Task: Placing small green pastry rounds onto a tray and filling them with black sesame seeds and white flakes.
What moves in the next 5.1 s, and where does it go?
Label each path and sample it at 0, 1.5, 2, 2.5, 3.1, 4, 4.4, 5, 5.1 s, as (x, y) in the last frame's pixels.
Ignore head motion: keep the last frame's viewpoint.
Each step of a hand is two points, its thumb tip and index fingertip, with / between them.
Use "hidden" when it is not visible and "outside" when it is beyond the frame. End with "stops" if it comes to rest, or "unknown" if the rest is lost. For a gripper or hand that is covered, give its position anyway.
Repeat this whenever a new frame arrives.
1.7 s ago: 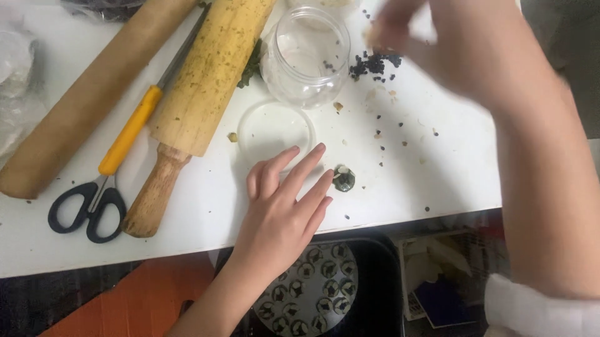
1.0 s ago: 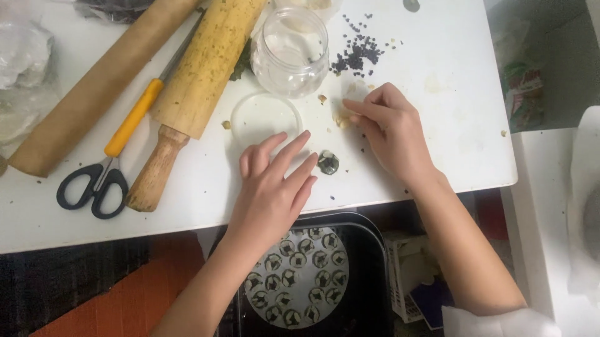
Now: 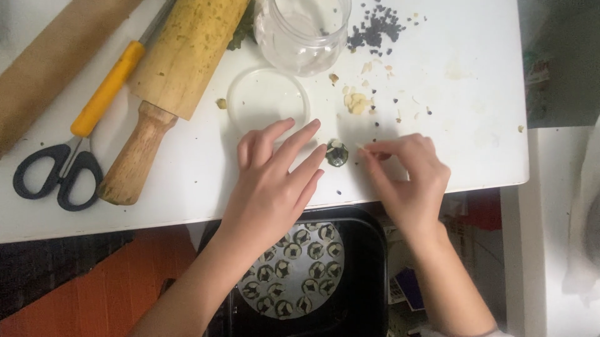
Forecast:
single white almond flake: (361, 147) (353, 155) (361, 140) (349, 157) (337, 163) hidden hidden hidden hidden
right hand: (369, 151)/(373, 148) (360, 163)/(362, 149) (374, 145)/(362, 131) (363, 165)/(359, 153) (343, 172)/(348, 165) (375, 148)/(375, 135) (347, 115)/(351, 109) (334, 157)/(334, 147) (334, 156)/(333, 147)

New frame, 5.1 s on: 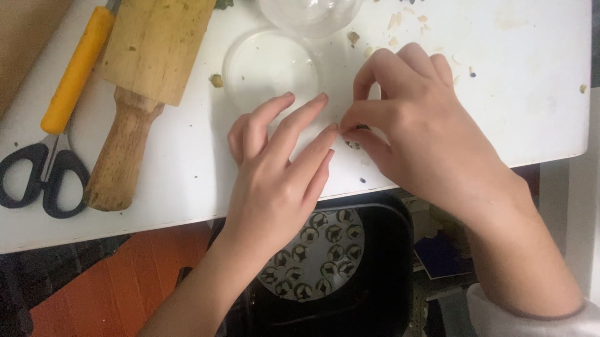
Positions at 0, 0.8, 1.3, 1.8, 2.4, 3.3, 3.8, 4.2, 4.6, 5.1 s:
small green pastry round: (354, 137) (354, 137) (354, 137) (354, 137) (354, 137) (357, 125) (358, 125) (360, 124) stops
left hand: (333, 158)/(332, 135) (349, 160)/(336, 130) (343, 158)/(333, 137) (340, 157)/(331, 137) (337, 155)/(332, 138) (342, 164)/(338, 142) (343, 163)/(345, 138) (346, 162)/(346, 137) (347, 162)/(347, 148) (350, 169)/(350, 147)
right hand: (346, 141)/(346, 130) (374, 150)/(363, 104) (364, 136)/(368, 125) (353, 137)/(355, 128) (362, 126)/(363, 111) (373, 149)/(377, 130) (369, 150)/(374, 132) (367, 149)/(375, 131) (364, 154)/(370, 136) (369, 154)/(375, 135)

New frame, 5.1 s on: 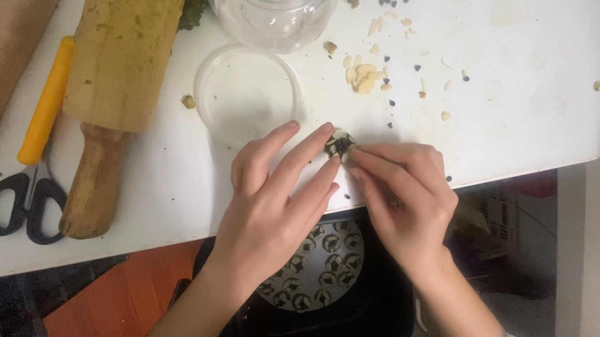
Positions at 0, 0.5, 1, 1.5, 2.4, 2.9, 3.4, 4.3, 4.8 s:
small green pastry round: (340, 146) (340, 148) (339, 149) (338, 150) (332, 149) (337, 149) (341, 151) (347, 147) (346, 217)
left hand: (333, 187)/(331, 165) (346, 172)/(341, 130) (347, 170)/(341, 128) (333, 174)/(331, 130) (332, 174)/(330, 128) (332, 180)/(329, 130) (332, 178)/(334, 131) (333, 192)/(320, 135) (312, 208)/(350, 174)
right hand: (355, 170)/(359, 151) (354, 165)/(363, 130) (350, 165)/(359, 131) (347, 169)/(340, 121) (336, 171)/(326, 116) (337, 170)/(326, 116) (338, 163)/(343, 118) (342, 155)/(360, 109) (341, 230)/(366, 190)

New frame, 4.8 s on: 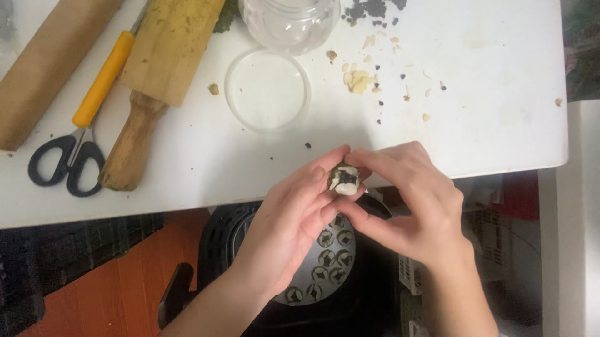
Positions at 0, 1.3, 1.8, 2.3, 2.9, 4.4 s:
small green pastry round: (344, 180) (310, 262) (312, 258) (311, 258) (307, 260) (306, 247)
left hand: (316, 171)/(349, 153) (304, 229)/(318, 223) (302, 225)/(317, 220) (300, 226)/(315, 218) (302, 228)/(312, 210) (199, 301)/(189, 260)
right hand: (340, 194)/(361, 151) (316, 289)/(315, 255) (314, 278)/(309, 246) (312, 278)/(310, 243) (307, 268)/(311, 234) (310, 256)/(304, 226)

